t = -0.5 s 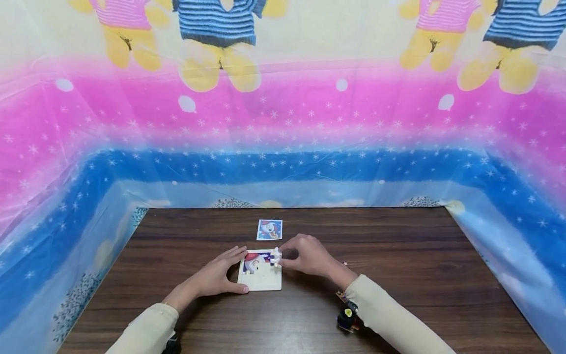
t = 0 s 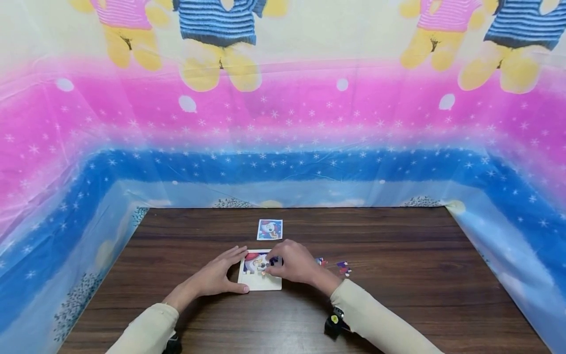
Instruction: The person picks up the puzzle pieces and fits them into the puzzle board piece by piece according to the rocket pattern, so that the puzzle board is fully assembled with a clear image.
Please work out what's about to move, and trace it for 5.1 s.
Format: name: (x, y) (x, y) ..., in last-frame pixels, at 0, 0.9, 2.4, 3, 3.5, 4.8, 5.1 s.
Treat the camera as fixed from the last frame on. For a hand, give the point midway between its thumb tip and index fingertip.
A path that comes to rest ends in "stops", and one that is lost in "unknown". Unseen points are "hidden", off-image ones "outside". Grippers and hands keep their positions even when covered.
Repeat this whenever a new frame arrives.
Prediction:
right hand: (261, 261) (257, 263) (274, 254) (312, 257) (335, 262) stops

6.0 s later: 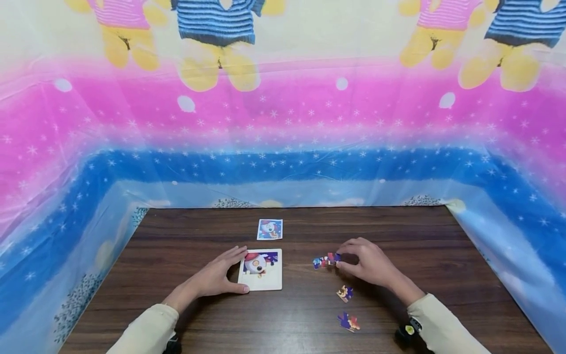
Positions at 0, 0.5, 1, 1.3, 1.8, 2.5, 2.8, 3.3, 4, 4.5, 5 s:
purple and red puzzle piece: (332, 259) (301, 257) (280, 263) (274, 264) stops
right hand: (328, 256) (299, 255) (278, 260) (272, 261) (269, 263) (269, 263) (272, 258) (297, 243) (315, 253) (313, 258) (316, 259)

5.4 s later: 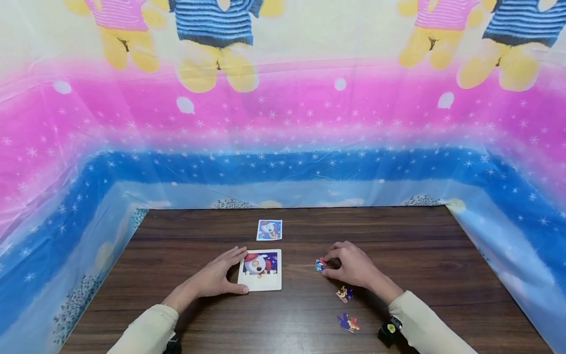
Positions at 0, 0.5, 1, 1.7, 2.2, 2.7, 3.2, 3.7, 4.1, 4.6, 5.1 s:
blue and red puzzle piece: (321, 265) (319, 264) (294, 257) (258, 265) (249, 275) (248, 278) stops
right hand: (315, 263) (313, 261) (290, 255) (256, 264) (248, 270) (248, 270) (245, 272) (245, 272) (265, 260) (302, 259) (330, 273)

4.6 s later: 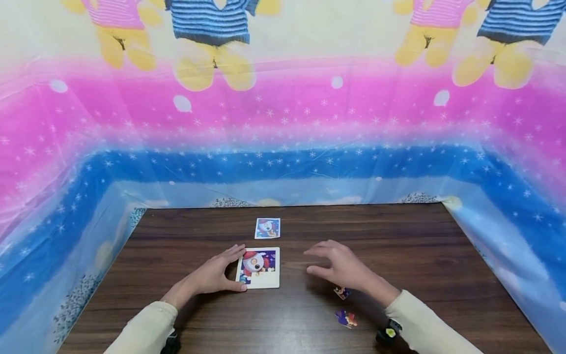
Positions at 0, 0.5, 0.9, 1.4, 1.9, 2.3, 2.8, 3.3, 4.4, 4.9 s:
purple and orange puzzle piece: (346, 319) (346, 319) (346, 319) (346, 317) (346, 316) (342, 311) (306, 286) (276, 276) (258, 276) (256, 278)
right hand: (299, 257) (327, 270) (338, 292) (337, 313) (338, 309) (333, 304) (301, 282) (274, 271) (255, 272) (255, 272)

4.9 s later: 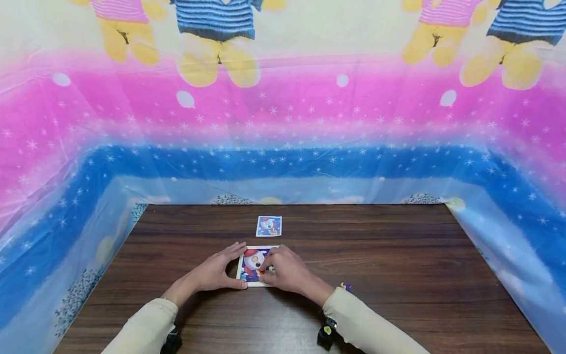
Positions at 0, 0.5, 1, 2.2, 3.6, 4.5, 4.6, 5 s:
yellow and purple puzzle piece: (347, 287) (347, 287) hidden (342, 289) (344, 289) (299, 272) (293, 270) (276, 274)
right hand: (256, 271) (258, 265) (285, 255) (332, 281) (337, 286) (295, 269) (289, 268) (275, 268)

